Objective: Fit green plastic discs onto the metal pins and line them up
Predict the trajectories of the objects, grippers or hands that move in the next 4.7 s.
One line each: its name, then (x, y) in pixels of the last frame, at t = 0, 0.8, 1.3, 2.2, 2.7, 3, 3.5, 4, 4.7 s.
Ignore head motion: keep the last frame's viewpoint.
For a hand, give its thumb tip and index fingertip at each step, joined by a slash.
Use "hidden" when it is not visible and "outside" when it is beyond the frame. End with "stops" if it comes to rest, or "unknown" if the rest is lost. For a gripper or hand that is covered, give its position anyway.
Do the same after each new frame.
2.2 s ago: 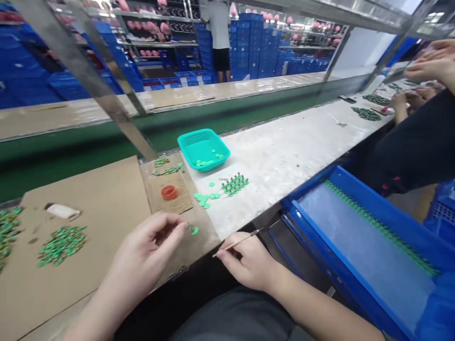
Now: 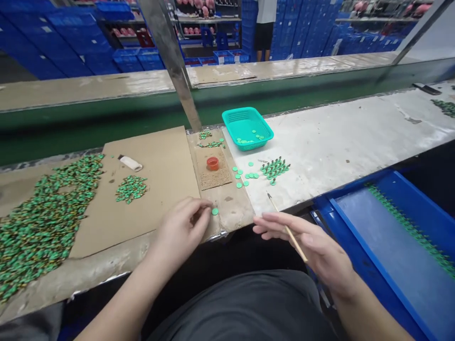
wooden glue applicator stick: (288, 228) (245, 176) (248, 166) (219, 141) (217, 142) (219, 141) (224, 153) (234, 169) (231, 196)
left hand: (207, 209)/(211, 210) (203, 211)/(212, 208) (204, 224)/(216, 212) unknown
right hand: (296, 237)/(265, 218) (236, 179)/(233, 181) (235, 166)/(234, 170) (202, 151)/(210, 160) (203, 152)/(210, 162) (203, 150)/(209, 161) (207, 160)/(213, 170) (213, 176)/(213, 182) (210, 202)/(209, 206)

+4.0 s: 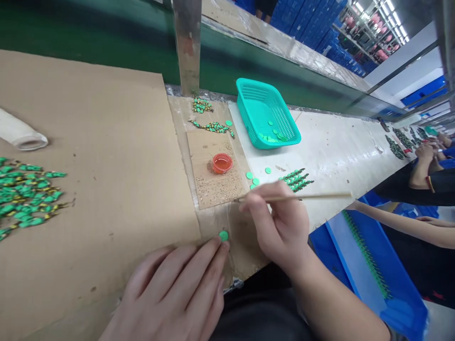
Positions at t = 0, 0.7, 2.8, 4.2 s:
wooden glue applicator stick: (293, 197) (292, 248) (284, 153) (293, 244)
left hand: (218, 283)/(231, 253) (218, 299)/(226, 270) (219, 282)/(234, 249) (218, 296)/(229, 263)
right hand: (245, 198)/(244, 209) (238, 245)/(237, 254) (240, 161)/(243, 179) (240, 243)/(245, 256)

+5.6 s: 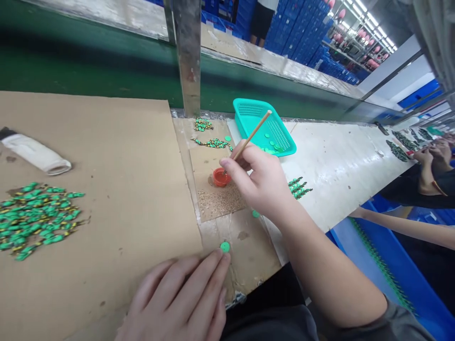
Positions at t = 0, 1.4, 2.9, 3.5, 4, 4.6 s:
wooden glue applicator stick: (247, 142) (286, 243) (288, 235) (276, 230) (280, 258) (312, 239)
left hand: (223, 288)/(236, 259) (222, 303)/(229, 271) (224, 307)/(233, 274) (224, 291)/(233, 266) (224, 294)/(232, 266) (223, 289)/(235, 256)
right hand: (220, 158)/(236, 174) (230, 251)/(241, 265) (233, 246)/(241, 257) (232, 243)/(240, 256) (232, 254)/(242, 270) (263, 241)/(260, 247)

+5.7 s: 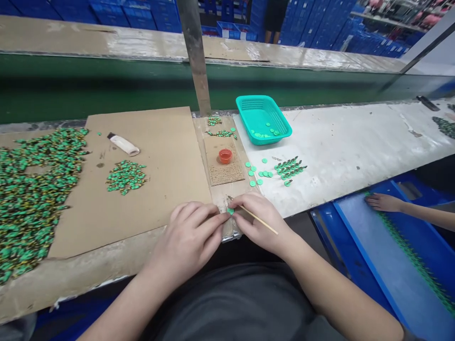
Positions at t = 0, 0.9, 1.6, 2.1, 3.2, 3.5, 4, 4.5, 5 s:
wooden glue applicator stick: (252, 215) (257, 223) (254, 219) (269, 219) (251, 224) (252, 222) (263, 213) (269, 207) (263, 185)
small green and gold figurine: hidden hidden (46, 199) (228, 208) (224, 219) (226, 209) (230, 207) stops
left hand: (218, 224)/(229, 218) (169, 215)/(167, 208) (75, 198)/(62, 206) (228, 208)/(222, 210) (217, 219)/(225, 221) (220, 212)/(227, 211) (224, 209)/(230, 208) (227, 210)/(233, 209) (225, 213)/(236, 210)
right hand: (234, 213)/(230, 214) (235, 216)/(231, 219) (238, 214)/(234, 217) (253, 206)/(244, 208) (236, 211)/(230, 214) (237, 211)/(231, 211) (253, 205)/(239, 195) (267, 198)/(248, 181) (260, 192)/(257, 188)

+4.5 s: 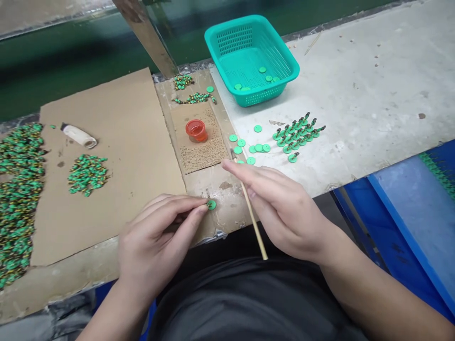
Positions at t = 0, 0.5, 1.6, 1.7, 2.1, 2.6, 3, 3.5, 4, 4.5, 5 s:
wooden glue applicator stick: (250, 207) (235, 174) (242, 182) (237, 195) (198, 263) (229, 163) (222, 165) (192, 183) (238, 163) (250, 180) (244, 188)
right hand: (249, 192)/(211, 170) (231, 187)/(224, 181) (203, 209)/(213, 216) (202, 213)/(211, 220) (204, 219)/(199, 232) (211, 192)/(220, 202) (206, 195)/(207, 205) (203, 200)/(192, 205) (211, 194)/(216, 205) (214, 207)/(214, 213) (210, 211)/(208, 216)

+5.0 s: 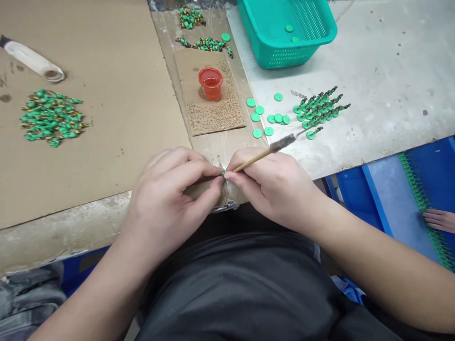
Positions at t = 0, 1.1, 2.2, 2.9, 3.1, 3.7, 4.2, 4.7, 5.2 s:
wooden glue applicator stick: (267, 152) (305, 153) (300, 157) (296, 157) (286, 160) (367, 208) (368, 203) (362, 201) (370, 202)
green plastic disc: (225, 172) (226, 202) hidden (204, 241) (217, 201) (352, 115) (344, 112) hidden hidden
small green and gold figurine: hidden (215, 196) hidden (187, 222) (205, 188) (354, 106) hidden hidden hidden
left hand: (218, 175)/(220, 179) (210, 187)/(221, 192) unknown
right hand: (227, 174)/(221, 181) (256, 166)/(255, 175) (257, 167)/(252, 178) (254, 167)/(250, 177) (254, 167)/(250, 178) (340, 205)/(332, 215) (348, 201)/(340, 211) (343, 200)/(337, 209) (350, 200)/(343, 211)

